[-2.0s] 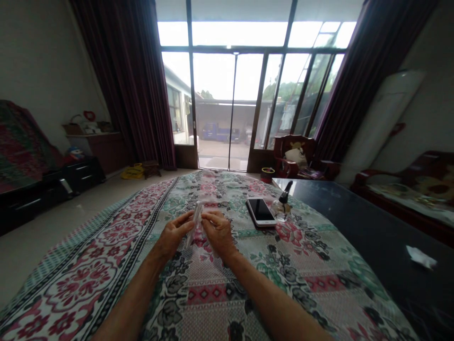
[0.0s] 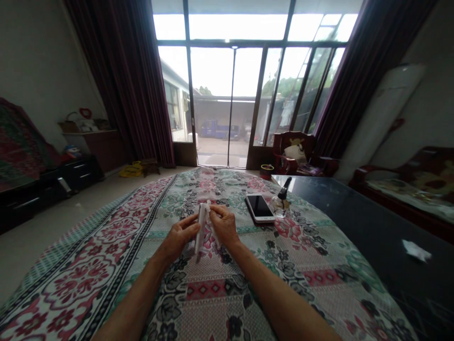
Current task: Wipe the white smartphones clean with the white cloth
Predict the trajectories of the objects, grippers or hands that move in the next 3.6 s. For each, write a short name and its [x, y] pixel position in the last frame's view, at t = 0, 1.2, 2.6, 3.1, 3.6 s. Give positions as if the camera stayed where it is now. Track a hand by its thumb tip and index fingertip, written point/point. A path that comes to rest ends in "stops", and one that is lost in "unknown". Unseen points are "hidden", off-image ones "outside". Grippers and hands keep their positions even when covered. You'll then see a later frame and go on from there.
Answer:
small white smartphone: [201, 230] [199, 233] [210, 230] [227, 223] [260, 208]
white cloth: [209, 213] [226, 224] [220, 265] stops
left hand: [200, 223]/[203, 212] [195, 245]/[201, 226] [206, 235]/[210, 224] [222, 228]/[220, 217] [254, 214]/[256, 205]
right hand: [209, 211]/[202, 208] [232, 231]/[225, 230] [214, 238]/[210, 233] [232, 239]/[223, 226] [262, 221]/[260, 204]

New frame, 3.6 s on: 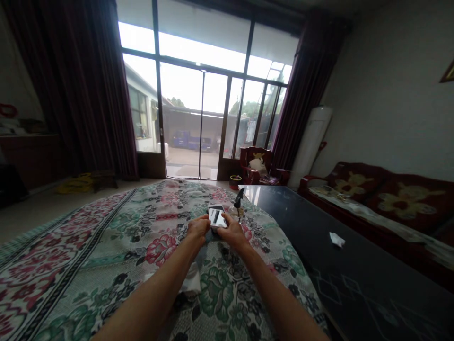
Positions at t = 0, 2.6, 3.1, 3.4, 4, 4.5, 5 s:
small white smartphone: [217, 218] [215, 215] [191, 220] [146, 233] [52, 267] [42, 270] [44, 270]
stack of large white smartphones: [216, 209] [215, 224] [189, 232] [137, 252] [23, 292] [14, 292] [12, 294]
right hand: [218, 230]/[218, 214] [223, 222]/[219, 222] [197, 230]/[193, 227] [156, 244]/[153, 239] [65, 285]/[59, 281] [35, 314]/[37, 295] [38, 317]/[50, 281]

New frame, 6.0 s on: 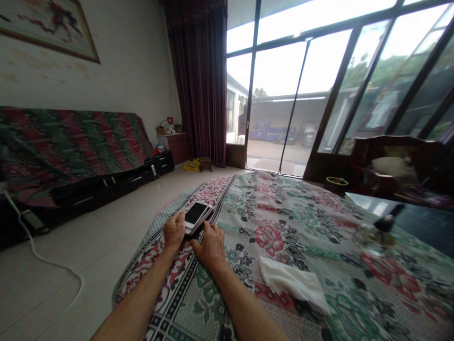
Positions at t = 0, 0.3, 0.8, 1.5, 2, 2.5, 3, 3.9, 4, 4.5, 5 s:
small white smartphone: [194, 214] [193, 214] [193, 213] [193, 213] [239, 230] [238, 227] [217, 215] [226, 232] [232, 231] [228, 235] [228, 235]
white cloth: [294, 284] [294, 284] [294, 284] [261, 257] [271, 273] [270, 272] [270, 272] [279, 287] [284, 287] [281, 252] [294, 248]
left hand: [182, 212]/[184, 214] [182, 212]/[184, 213] [182, 211]/[181, 210] [195, 219]/[189, 209] [238, 236]/[234, 220] [237, 235]/[234, 220] [217, 221]/[213, 208] [232, 240]/[223, 226] [237, 238]/[229, 226] [286, 248]/[282, 257] [293, 228]/[298, 233]
right hand: [194, 241]/[203, 223] [195, 240]/[201, 222] [198, 238]/[200, 222] [252, 256]/[247, 240] [272, 277]/[266, 263] [274, 273]/[267, 271] [276, 280]/[267, 265] [284, 263]/[276, 259] [288, 273]/[284, 272] [293, 249]/[292, 252] [308, 236]/[300, 237]

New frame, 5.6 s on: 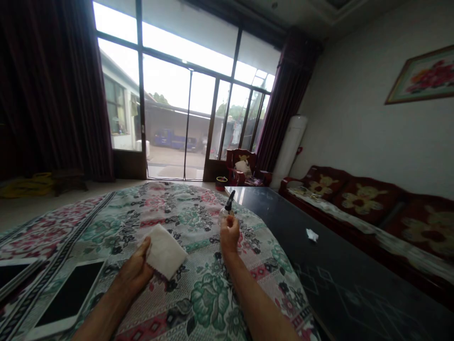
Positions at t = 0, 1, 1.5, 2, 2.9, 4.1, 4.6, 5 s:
white cloth: [165, 251] [166, 251] [160, 244] [155, 241] [167, 246] [163, 255] [159, 257] [159, 257]
clear spray bottle with black nozzle: [228, 212] [196, 241] [200, 247] [194, 275] [206, 259] [227, 215] stops
left hand: [154, 241]/[160, 234] [153, 239]/[160, 233] [145, 235]/[152, 227] [140, 231]/[148, 225] [155, 233]/[162, 230] [155, 241]/[148, 235] [101, 259]/[83, 248] [104, 289]/[83, 267]
right hand: [223, 219]/[226, 216] [192, 231]/[195, 232] [193, 241]/[187, 226] [182, 259]/[180, 263] [195, 244]/[194, 246] [219, 220]/[228, 212] [223, 232]/[231, 223] [180, 246]/[179, 252]

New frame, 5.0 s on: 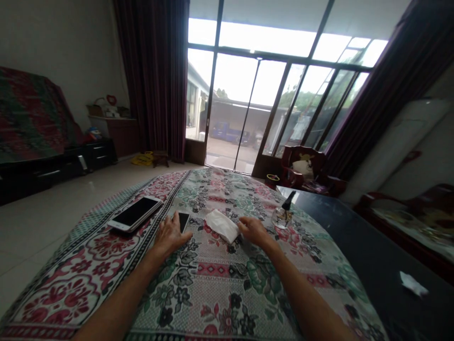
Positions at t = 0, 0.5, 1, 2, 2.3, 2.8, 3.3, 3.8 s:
small white smartphone: [180, 224] [196, 226] [219, 229] [213, 233] [214, 234] [212, 229] stops
white cloth: [222, 225] [224, 218] [241, 209] [214, 217] stops
left hand: [190, 231]/[179, 213] [197, 235]/[194, 214] [223, 242]/[213, 217] [219, 248]/[212, 222] [216, 248]/[213, 221] [217, 238]/[214, 224] [217, 240]/[214, 223] [210, 240]/[213, 226]
right hand: [239, 223]/[238, 228] [233, 221]/[232, 223] [248, 211]/[246, 212] [219, 229]/[214, 224] [217, 224]/[214, 222] [218, 228]/[211, 224] [218, 224]/[212, 217] [217, 227]/[210, 220]

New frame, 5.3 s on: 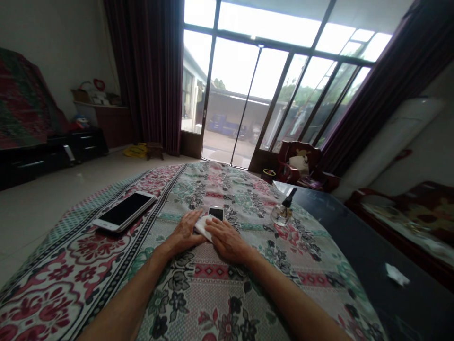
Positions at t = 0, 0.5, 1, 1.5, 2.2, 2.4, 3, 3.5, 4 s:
white cloth: [204, 225] [204, 233] [203, 236] [203, 240] [238, 205] [228, 200] [216, 205] [215, 215] [215, 222]
left hand: [205, 238]/[204, 212] [189, 227]/[201, 215] [191, 226]/[203, 218] [191, 227]/[204, 219] [222, 234]/[212, 219] [224, 229]/[216, 216] [217, 229]/[222, 220] [218, 230]/[214, 214] [217, 230]/[211, 208]
right hand: [213, 238]/[203, 230] [213, 249]/[203, 237] [215, 248]/[203, 244] [214, 249]/[205, 249] [243, 210]/[237, 206] [233, 204]/[227, 199] [222, 209]/[214, 207] [224, 222]/[214, 217] [224, 228]/[214, 225]

